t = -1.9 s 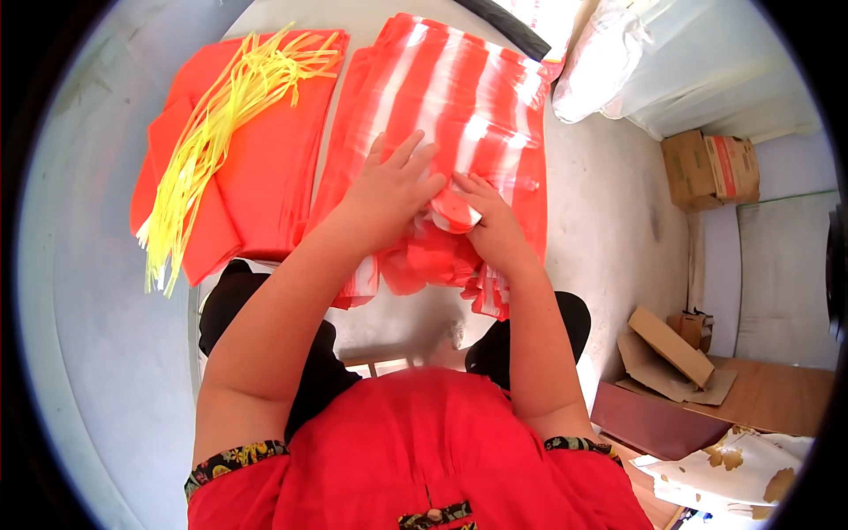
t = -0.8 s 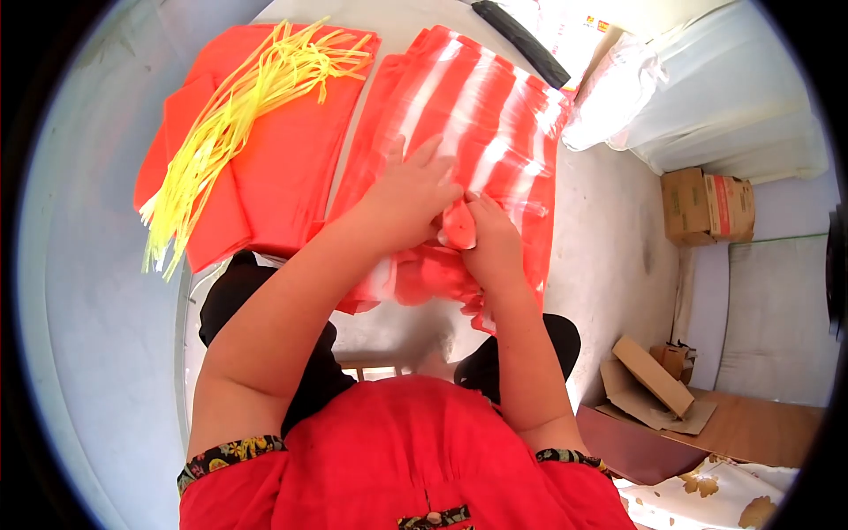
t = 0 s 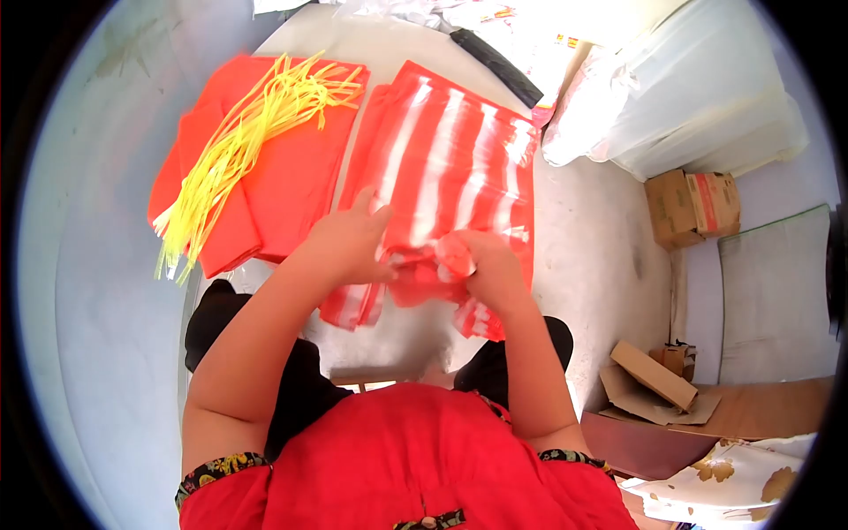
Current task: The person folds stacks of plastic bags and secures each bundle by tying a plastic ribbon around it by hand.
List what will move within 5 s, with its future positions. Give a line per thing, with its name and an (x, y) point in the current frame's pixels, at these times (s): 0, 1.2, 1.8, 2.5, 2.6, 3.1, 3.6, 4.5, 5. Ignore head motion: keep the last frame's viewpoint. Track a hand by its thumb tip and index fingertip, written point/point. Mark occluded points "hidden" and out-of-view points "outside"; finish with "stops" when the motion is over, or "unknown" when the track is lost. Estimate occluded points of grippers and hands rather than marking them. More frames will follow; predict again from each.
left hand: (382, 264)/(383, 211) (411, 233)/(422, 194) (425, 264)/(450, 241) (427, 263)/(452, 238) (427, 264)/(452, 238) (426, 270)/(451, 238) stops
right hand: (453, 266)/(449, 246) (479, 248)/(485, 212) (445, 167)/(455, 132) (441, 144)/(448, 111) (414, 155)/(416, 119) (380, 111)/(390, 94) (450, 184)/(443, 148) (474, 120)/(484, 96) (387, 114)/(394, 94)

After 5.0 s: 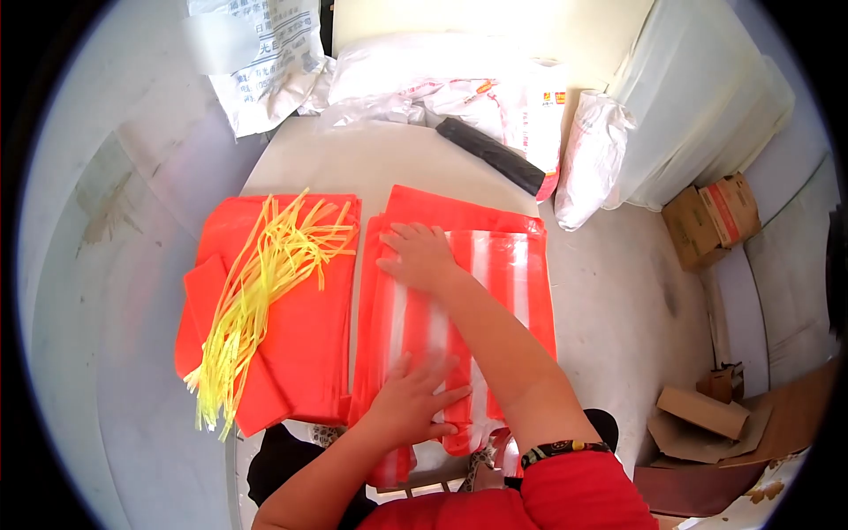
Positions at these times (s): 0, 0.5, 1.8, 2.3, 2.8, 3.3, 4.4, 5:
bunch of red-and-white striped plastic bags: (454, 325) (455, 324) (454, 329) (463, 336) (469, 343) stops
left hand: (451, 429)/(467, 388) (452, 431)/(465, 390) (459, 423)/(466, 381) (429, 391)/(434, 352) (432, 390)/(435, 353) (404, 361)/(402, 326) (205, 427)/(199, 420) (216, 426)/(213, 422)
right hand: (383, 264)/(387, 234) (433, 296)/(425, 256) (402, 286)/(390, 253) (521, 378)/(515, 348) (546, 391)/(548, 365) (536, 419)/(544, 396) (581, 405)/(585, 395) (589, 411)/(589, 401)

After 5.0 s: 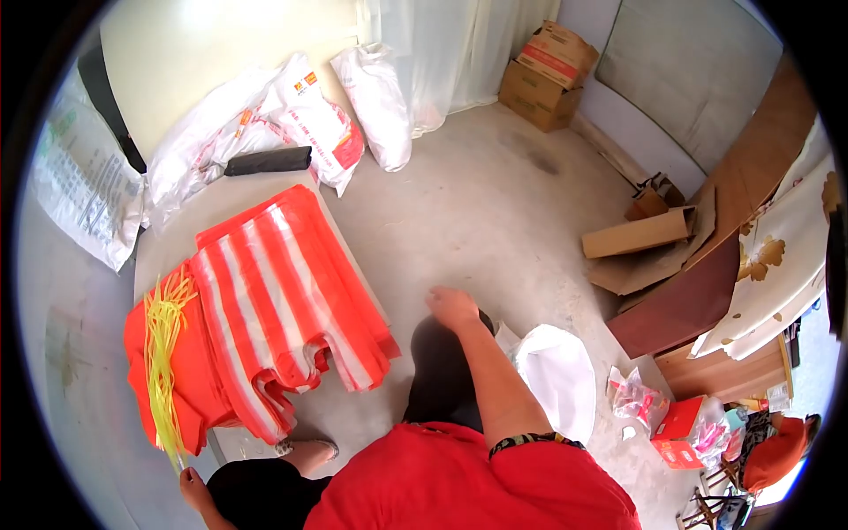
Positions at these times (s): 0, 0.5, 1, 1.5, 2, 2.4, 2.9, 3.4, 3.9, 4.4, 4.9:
bunch of red-and-white striped plastic bags: (281, 302) (281, 302) (281, 302) (281, 302) (281, 302) (277, 303) (273, 304) (268, 310) (261, 311) (262, 310) (252, 317)
left hand: (190, 469)/(190, 470) (188, 470)/(192, 474) (188, 453)/(188, 456) (201, 420)/(199, 418) (227, 405)/(226, 395) (243, 389)/(225, 377) (247, 382)/(227, 376) (250, 410)/(238, 406) (257, 423)/(251, 428) (236, 416)/(236, 410) (230, 415)/(227, 402)
right hand: (429, 300)/(433, 291) (427, 299)/(431, 291) (424, 299)/(428, 291) (426, 298)/(428, 290) (433, 294)/(437, 289) (365, 311)/(364, 293) (318, 360)/(303, 328) (301, 383)/(283, 368) (289, 365)/(286, 359) (286, 346)/(292, 358) (263, 422)/(238, 401)

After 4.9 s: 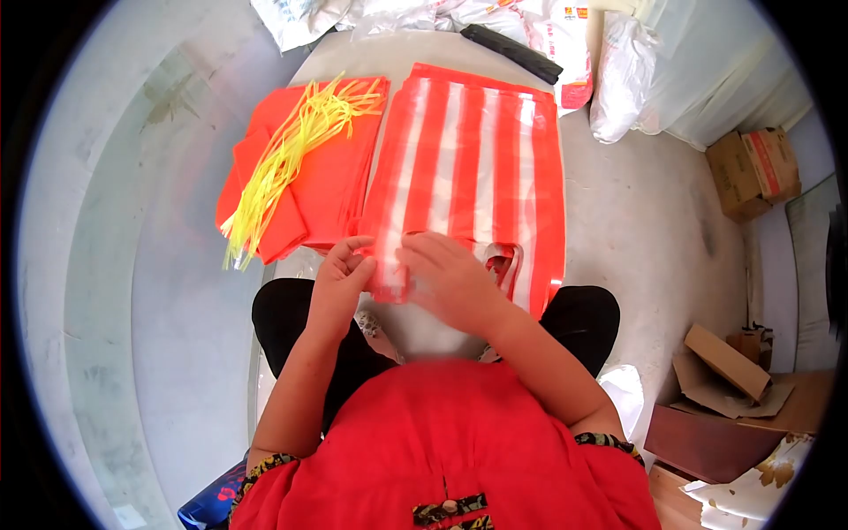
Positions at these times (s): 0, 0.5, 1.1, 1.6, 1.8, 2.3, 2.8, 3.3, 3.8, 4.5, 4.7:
left hand: (372, 258)/(375, 241) (363, 262)/(370, 237) (404, 207)/(404, 184) (429, 218)/(447, 199) (442, 237)/(470, 220) (440, 245)/(474, 225) (455, 224)/(463, 211) (455, 220)/(460, 209) (452, 238)/(468, 223) (444, 257)/(471, 234) (445, 256)/(472, 234)
right hand: (413, 290)/(407, 254) (405, 275)/(395, 261) (481, 212)/(485, 193) (485, 219)/(485, 209) (489, 225)/(490, 209) (483, 254)/(478, 245) (550, 215)/(555, 199) (555, 220)/(560, 203) (549, 258)/(541, 238) (502, 194)/(490, 194) (501, 189)/(487, 190)

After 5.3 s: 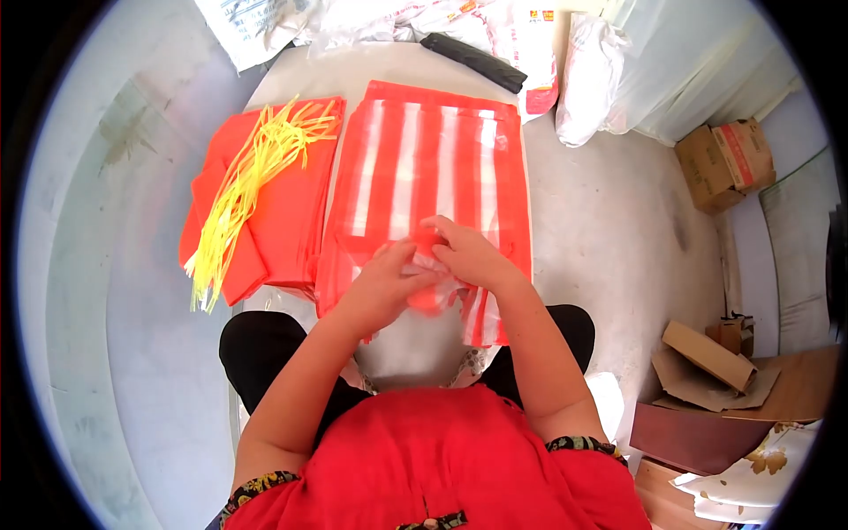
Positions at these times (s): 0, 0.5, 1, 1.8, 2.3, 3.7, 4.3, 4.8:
bunch of red-and-white striped plastic bags: (424, 193) (427, 195) (431, 200) (428, 193) (427, 215) (434, 233) (439, 254) (435, 252)
left hand: (412, 288)/(440, 274) (410, 285)/(432, 265) (418, 263)/(417, 258) (399, 261)/(413, 247) (372, 271)/(374, 259) (346, 276)/(356, 256) (360, 237)/(356, 241) (363, 229)/(348, 225)
right hand: (443, 247)/(428, 223) (449, 251)/(436, 223) (446, 282)/(446, 265) (450, 264)/(437, 247) (460, 274)/(460, 269) (510, 287)/(502, 270) (519, 269)/(525, 245) (514, 258)/(511, 250)

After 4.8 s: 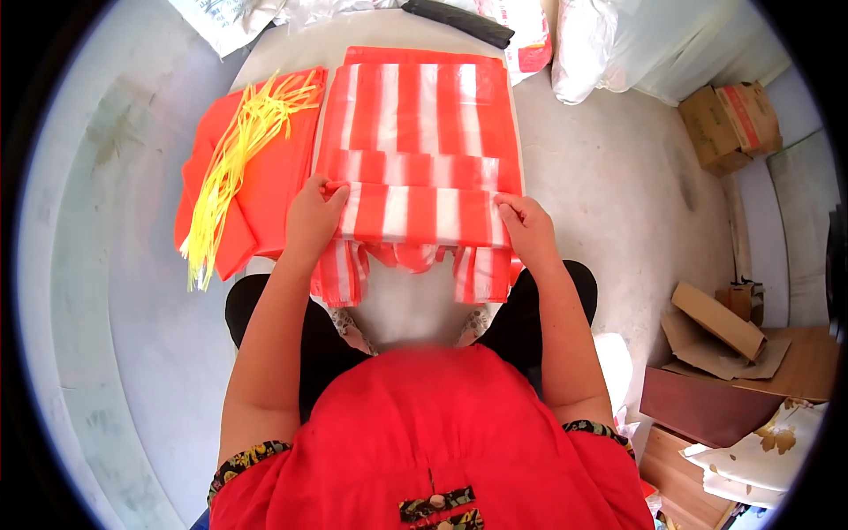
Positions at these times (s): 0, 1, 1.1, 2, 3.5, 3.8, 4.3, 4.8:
bunch of red-and-white striped plastic bags: (419, 205) (427, 184) (427, 180) (463, 164) (431, 261) stops
left hand: (343, 188)/(329, 186) (354, 185)/(360, 151) (375, 183)/(384, 144) (388, 204)/(392, 183) (438, 310)/(436, 279) (432, 312)/(430, 273) (432, 319)/(423, 282) (422, 335)/(416, 295)
right hand: (503, 208)/(500, 200) (505, 182)/(505, 160) (484, 181)/(484, 146) (539, 166)/(541, 140) (420, 240)/(448, 186) (426, 196)/(454, 153) (432, 283)/(469, 233) (422, 285)/(460, 232)

